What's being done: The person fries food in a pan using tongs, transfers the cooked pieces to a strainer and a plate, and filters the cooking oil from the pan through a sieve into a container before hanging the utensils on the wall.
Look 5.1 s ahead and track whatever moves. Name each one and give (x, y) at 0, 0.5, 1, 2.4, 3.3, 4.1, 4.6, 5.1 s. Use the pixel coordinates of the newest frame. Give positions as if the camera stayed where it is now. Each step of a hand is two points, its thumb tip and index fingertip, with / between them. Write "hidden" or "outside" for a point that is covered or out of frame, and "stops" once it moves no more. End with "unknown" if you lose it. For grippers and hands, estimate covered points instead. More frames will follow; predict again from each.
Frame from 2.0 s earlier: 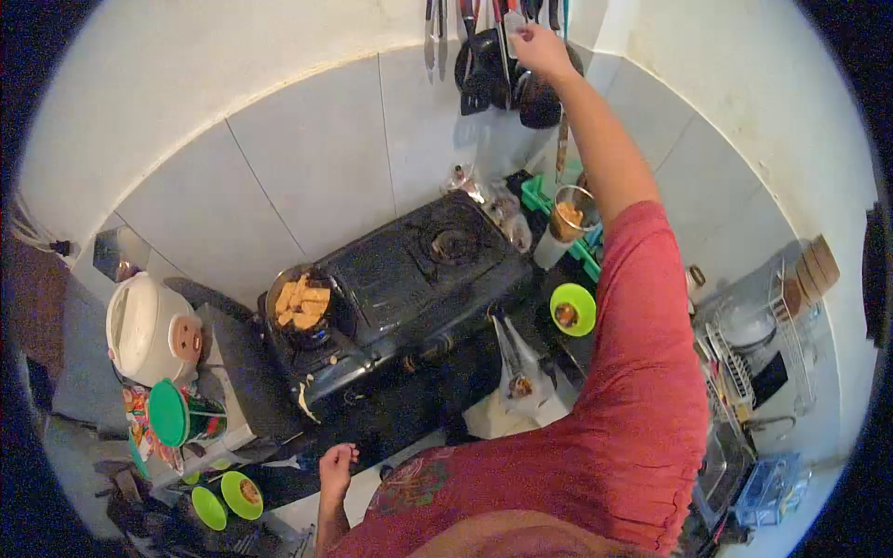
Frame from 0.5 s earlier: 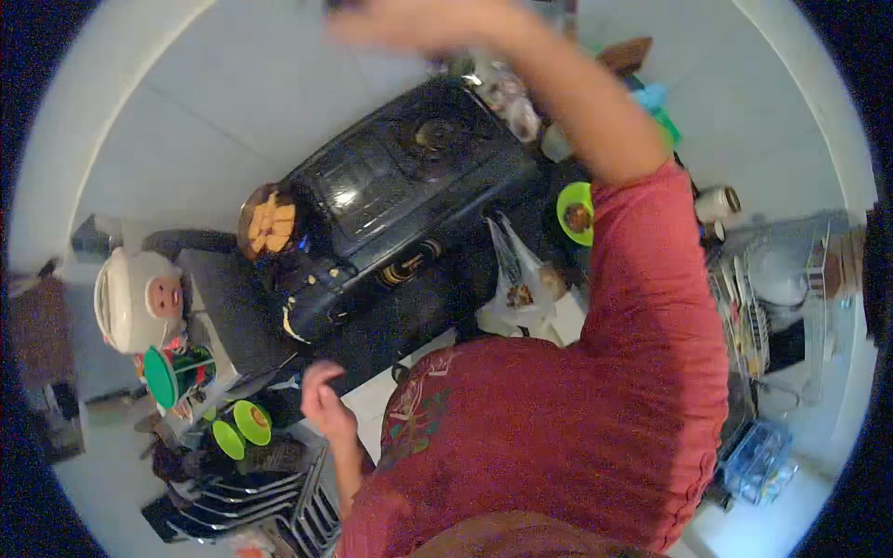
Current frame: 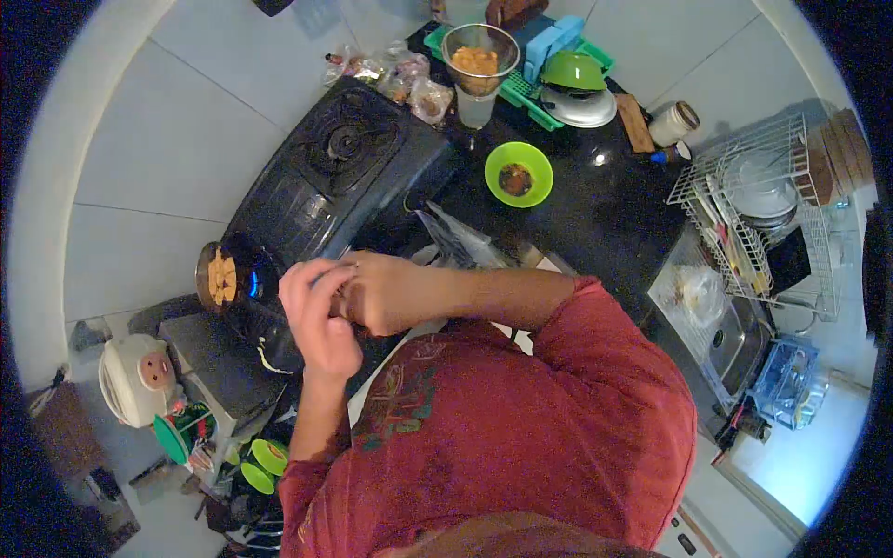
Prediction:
metal tongs: hidden (369, 258) (302, 333) (274, 298) (207, 292) (197, 289) (199, 291) (206, 284)
left hand: (345, 317)/(344, 270) (318, 335)/(321, 276) (287, 348)/(287, 310) (329, 347)/(318, 320) (268, 456)/(266, 437) unknown
right hand: (359, 323)/(359, 313) (344, 325)/(339, 316) (344, 336)/(331, 319) (314, 360)/(307, 336) (216, 297)/(207, 265) (201, 291)/(194, 262) (204, 293)/(192, 262) (212, 283)/(205, 249)

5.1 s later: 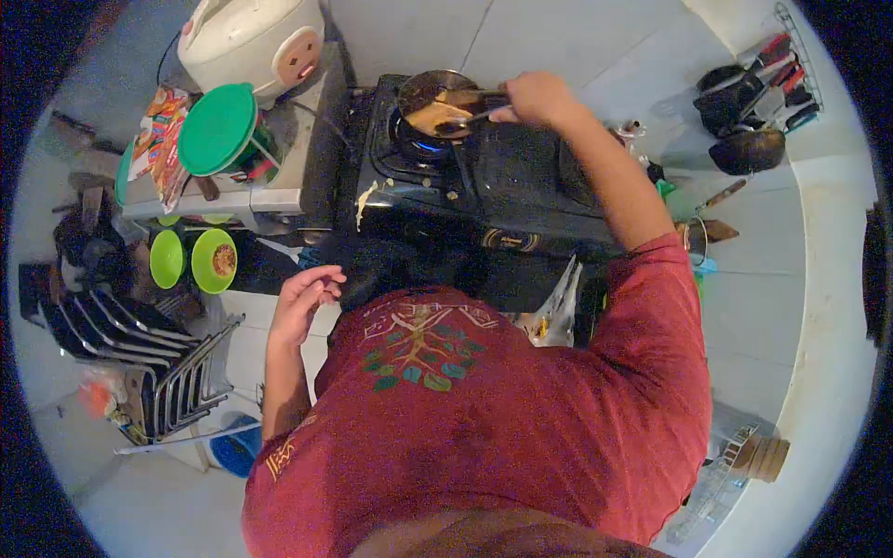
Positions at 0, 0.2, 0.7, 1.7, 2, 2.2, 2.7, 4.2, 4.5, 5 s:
metal tongs: (479, 109) (489, 114) (503, 121) (482, 100) (483, 105) (483, 108) (490, 109) (498, 143) (499, 137) (533, 134)
bunch of fried strips: hidden hidden hidden hidden hidden (441, 111) (441, 103) (468, 102) (480, 93) (515, 88)
black stove knob: (424, 236) (424, 236) (424, 236) (417, 231) (417, 232) (418, 233) (418, 236) (414, 234) (414, 226) (403, 224)
left hand: (323, 285)/(337, 270) (338, 287)/(354, 273) (373, 300)/(386, 291) (425, 241)/(413, 252) (424, 239)/(408, 245) (424, 240)/(407, 246) (422, 241)/(407, 247) (424, 251)/(407, 258) (427, 240)/(409, 245) (434, 255)/(413, 260)
right hand: (495, 121)/(518, 99) (502, 129)/(526, 113) (520, 136)/(536, 109) (499, 110)/(516, 89) (500, 115)/(519, 95) (501, 116)/(514, 98) (509, 122)/(518, 104) (500, 167)/(515, 156) (506, 161)/(515, 156) (551, 158)/(530, 169)

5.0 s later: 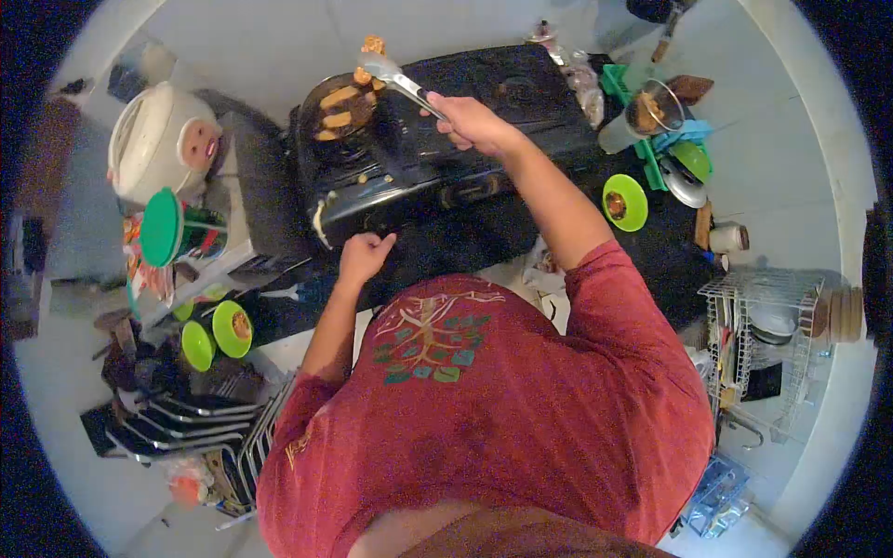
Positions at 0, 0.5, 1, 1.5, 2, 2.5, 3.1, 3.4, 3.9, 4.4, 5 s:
metal tongs: (405, 86) (673, 95) (680, 121) (692, 119) (691, 112) (371, 77) (348, 94) (350, 91) (360, 88) stops
bunch of fried strips: (370, 59) (655, 54) (663, 98) (659, 102) hidden hidden hidden hidden hidden hidden hidden
long fried strip: hidden hidden hidden hidden hidden (311, 104) (318, 105) (311, 97) (313, 76) stops
left hand: (392, 238)/(378, 251) (401, 265)/(394, 286) (409, 264)/(399, 285) (397, 270)/(389, 292) (350, 294)/(350, 318) (314, 326)/(319, 345) (298, 345)/(307, 363) (296, 336)/(304, 354) (299, 327)/(306, 347) stops
right hand: (432, 97)/(425, 118) (686, 114)/(672, 122) (685, 134)/(698, 146) (695, 134)/(706, 143) (695, 129)/(706, 137) (395, 88)/(412, 56) (363, 100)/(379, 78) (368, 101)/(391, 80) (373, 106)/(396, 86) stops

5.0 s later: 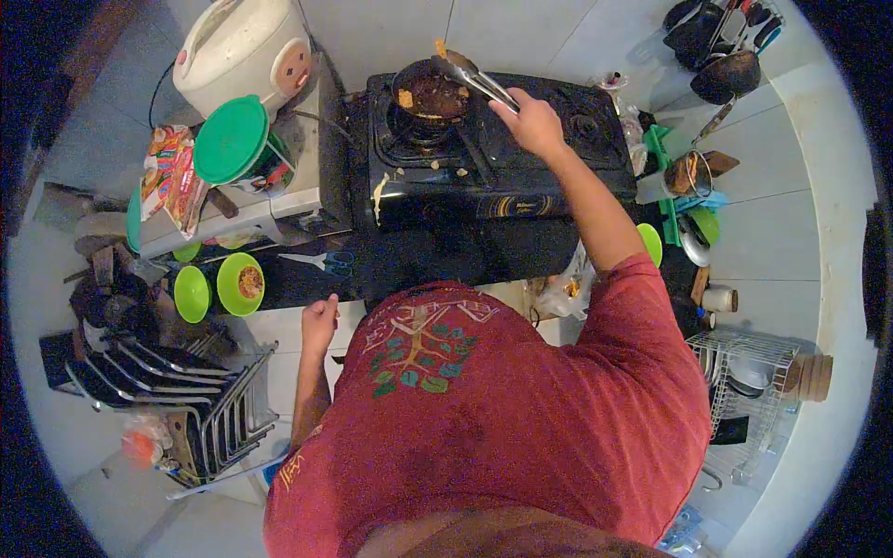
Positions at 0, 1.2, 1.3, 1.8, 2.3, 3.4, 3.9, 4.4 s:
metal tongs: (481, 82) (723, 192) (716, 192) (726, 188) (545, 83) (440, 80) (476, 75) (491, 83)
long fried strip: (441, 50) (724, 161) (713, 164) (700, 170) hidden hidden hidden hidden
short fried piece: (405, 99) (405, 99) (405, 99) (405, 99) (405, 99) (403, 93) (416, 74) (441, 61)
left hand: (334, 296)/(334, 319) (437, 267)/(426, 289) (450, 265)/(437, 288) (447, 267)/(434, 290) (389, 283)/(385, 306) (358, 293)/(363, 315) stops
right hand: (495, 103)/(508, 96) (724, 207)/(725, 215) (718, 206)/(721, 216) (726, 201)/(730, 208) (570, 102)/(580, 83) (465, 87)/(468, 66) (491, 88)/(499, 68) (511, 103)/(521, 91)

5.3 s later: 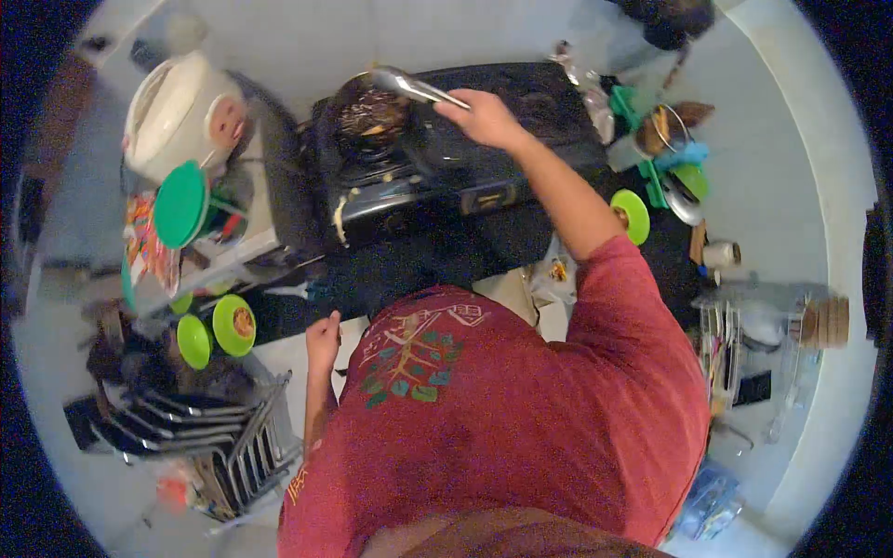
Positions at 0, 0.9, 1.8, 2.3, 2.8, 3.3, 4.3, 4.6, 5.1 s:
metal tongs: (423, 91) (690, 148) (681, 104) (402, 94) (389, 99) (405, 78) (421, 97) (418, 97) (581, 77)
short fried piece: (374, 67) (668, 126) hidden hidden hidden hidden hidden hidden hidden
thin fried piece: (374, 131) (374, 131) (374, 131) (374, 131) (377, 125) (360, 100) (371, 81) (367, 76) (526, 38)
left hand: (335, 314)/(338, 337) (386, 287)/(380, 311) (344, 315)/(345, 337) (322, 340)/(327, 360) (320, 348)/(327, 368) (320, 335)/(327, 355) (332, 298)/(334, 323) (348, 279)/(349, 303) (378, 265)/(377, 291)
right hand: (440, 106)/(447, 101) (695, 162)/(701, 171) (685, 127)/(687, 133) (425, 95)/(431, 69) (408, 95)/(417, 71) (430, 84)/(439, 65) (440, 112)/(453, 101) (439, 111)/(446, 109) (600, 106)/(592, 113)

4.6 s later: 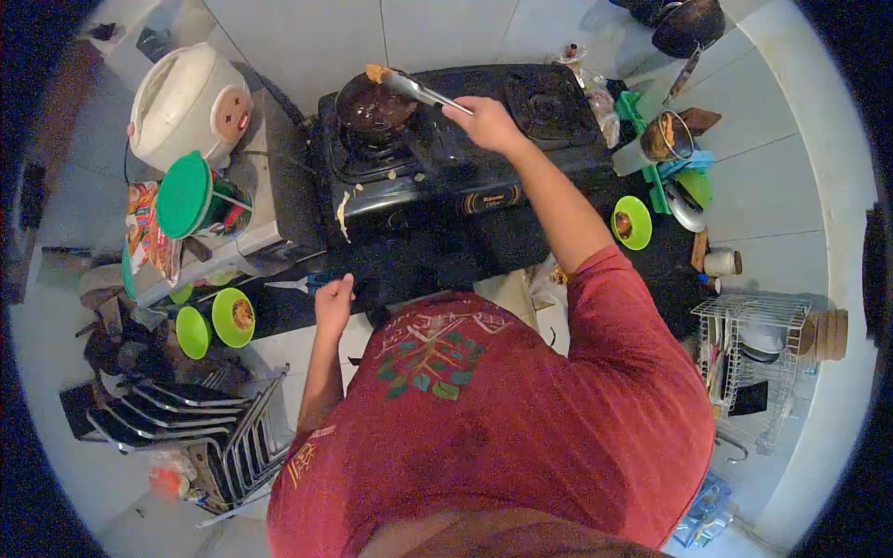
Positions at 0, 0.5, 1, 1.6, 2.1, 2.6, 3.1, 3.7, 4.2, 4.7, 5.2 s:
metal tongs: (426, 95) (589, 81) (701, 159) (708, 151) (688, 160) (689, 140) (410, 74) (389, 92) (391, 75) (416, 63) (443, 83)
thin fried piece: (375, 73) (535, 40) (680, 135) hidden hidden hidden hidden hidden hidden hidden hidden
small fried scrap: hidden hidden hidden hidden hidden (413, 108) (413, 108) (413, 108) (403, 98) (392, 86) (391, 78)
left hand: (350, 275)/(350, 299) (380, 262)/(378, 288) (401, 245)/(398, 274) (386, 261)/(388, 289) (341, 279)/(344, 305) (321, 296)/(326, 321) (317, 314)/(321, 336) (304, 339)/(311, 361) (302, 333)/(312, 354) (301, 328)/(308, 352) (304, 319)/(309, 344)
right hand: (446, 110)/(453, 108) (608, 110)/(599, 117) (711, 175)/(712, 183) (710, 171)/(714, 174) (688, 176)/(695, 179) (687, 158)/(694, 167) (431, 75)/(442, 52) (396, 85)/(400, 60) (404, 68)/(415, 46) (438, 65)/(452, 49) (465, 95)/(474, 90)

